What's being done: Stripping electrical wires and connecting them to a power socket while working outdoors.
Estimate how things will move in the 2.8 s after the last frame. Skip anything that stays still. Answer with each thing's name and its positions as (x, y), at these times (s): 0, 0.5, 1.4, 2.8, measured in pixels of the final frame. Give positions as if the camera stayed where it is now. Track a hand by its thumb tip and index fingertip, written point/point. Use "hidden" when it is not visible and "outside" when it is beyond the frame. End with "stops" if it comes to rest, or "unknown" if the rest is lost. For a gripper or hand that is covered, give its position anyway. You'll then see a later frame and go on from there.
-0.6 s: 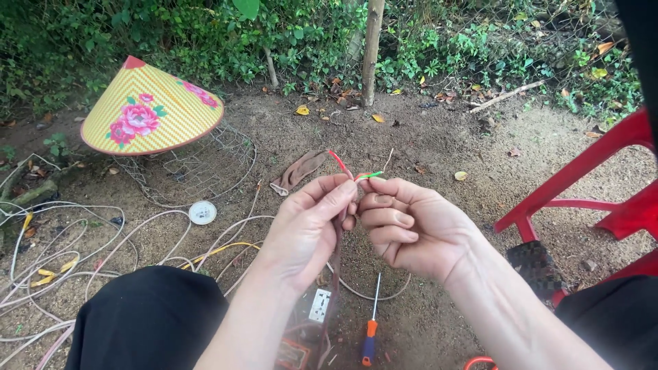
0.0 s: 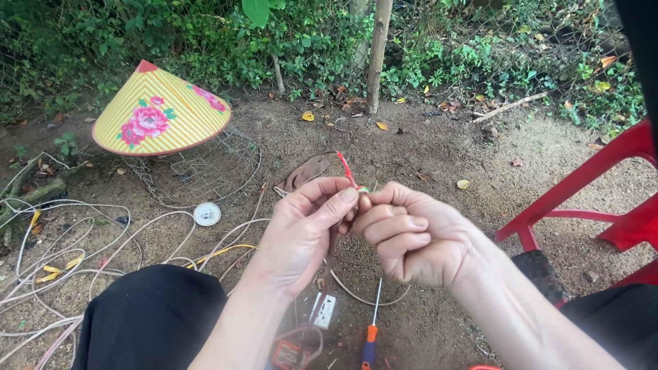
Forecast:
brown electrical cable with red and green wires: (334, 232) (337, 234) (343, 240) (351, 236)
left hand: (356, 189)/(356, 183) (355, 194)/(354, 190) (354, 200)/(355, 192) (351, 184)/(362, 232)
right hand: (373, 197)/(371, 194) (377, 198)/(373, 201) (367, 211)/(388, 212) (360, 199)/(360, 235)

